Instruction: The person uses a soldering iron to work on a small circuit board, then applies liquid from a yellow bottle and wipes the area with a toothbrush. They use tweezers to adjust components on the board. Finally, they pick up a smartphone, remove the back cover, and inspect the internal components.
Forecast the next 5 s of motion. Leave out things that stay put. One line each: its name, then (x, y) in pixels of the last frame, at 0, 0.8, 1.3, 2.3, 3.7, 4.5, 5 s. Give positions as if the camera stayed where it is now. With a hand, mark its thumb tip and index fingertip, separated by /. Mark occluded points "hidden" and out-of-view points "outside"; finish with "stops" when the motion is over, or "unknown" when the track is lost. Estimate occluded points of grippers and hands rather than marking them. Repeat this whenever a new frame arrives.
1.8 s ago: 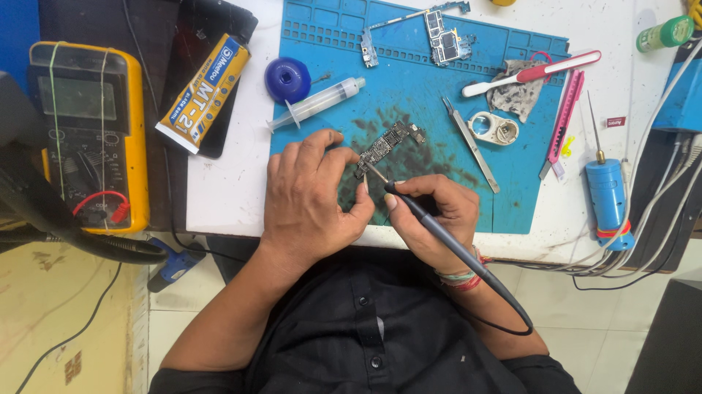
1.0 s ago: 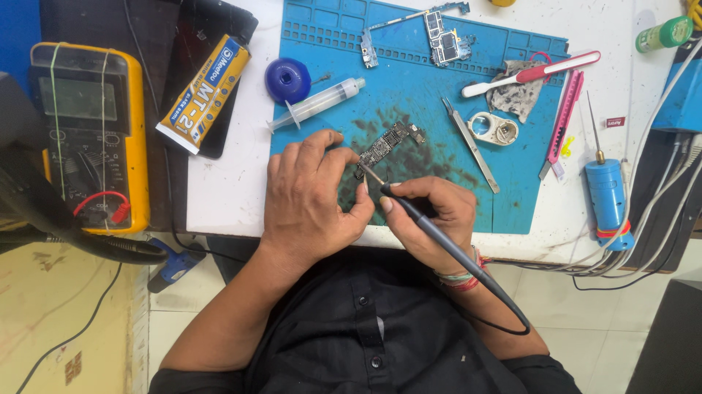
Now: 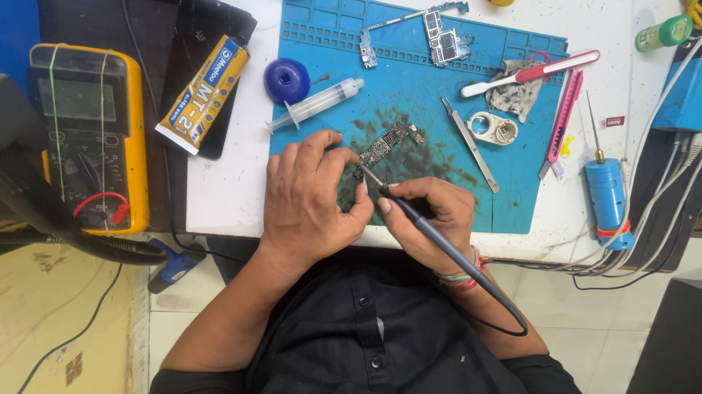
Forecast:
small dark circuit board: (384, 146) (384, 147) (384, 147) (376, 174) stops

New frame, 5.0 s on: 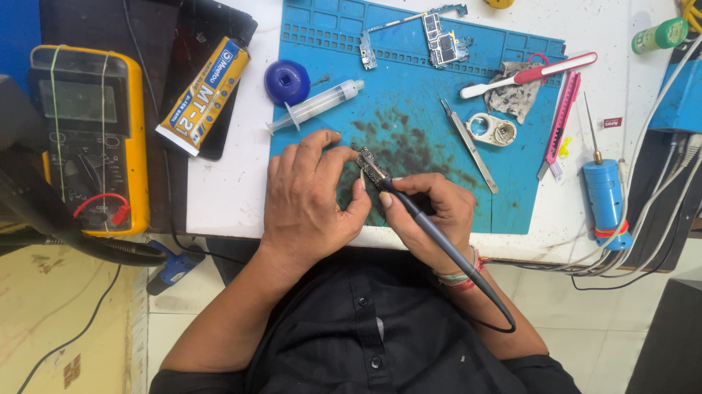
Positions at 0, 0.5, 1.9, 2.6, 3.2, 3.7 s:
dark-handled soldering iron: (428, 228) (429, 227) (432, 225) (458, 223) (460, 235) (460, 236)
left hand: (359, 186)/(351, 155) (360, 187)/(349, 155) (360, 186)/(349, 154) (386, 194)/(361, 156) (366, 192)/(364, 152) (371, 190)/(362, 158)
right hand: (387, 195)/(398, 183) (388, 193)/(400, 181) (393, 189)/(405, 179) (436, 186)/(453, 146) (420, 199)/(430, 185) (421, 200)/(434, 190)

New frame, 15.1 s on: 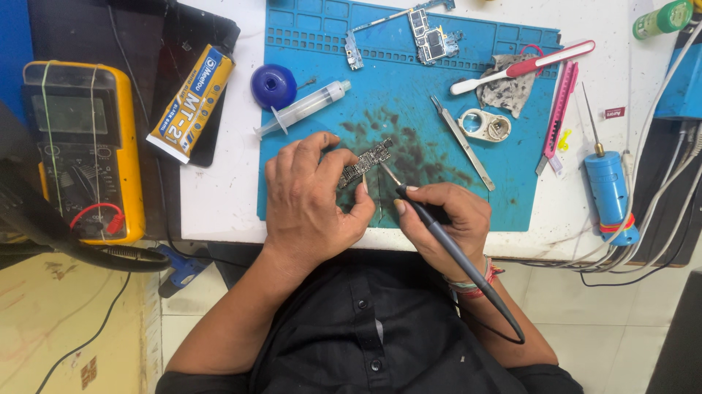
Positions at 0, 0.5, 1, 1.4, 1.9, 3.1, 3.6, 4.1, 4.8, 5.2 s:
small dark circuit board: (365, 162) (365, 162) (365, 162) (365, 162) (366, 162) (332, 194) (332, 194) (349, 178) (352, 160) (347, 162)
yellow squeeze bottle: hidden hidden hidden hidden hidden outside outside outside (468, 149) (390, 167)
left hand: (361, 190)/(350, 158) (361, 191)/(350, 158) (361, 191)/(350, 158) (361, 190)/(350, 158) (361, 189)/(350, 159) (335, 303)/(350, 272) (174, 257)/(59, 263) (345, 208)/(330, 178) (347, 184)/(332, 148) (344, 184)/(329, 157)

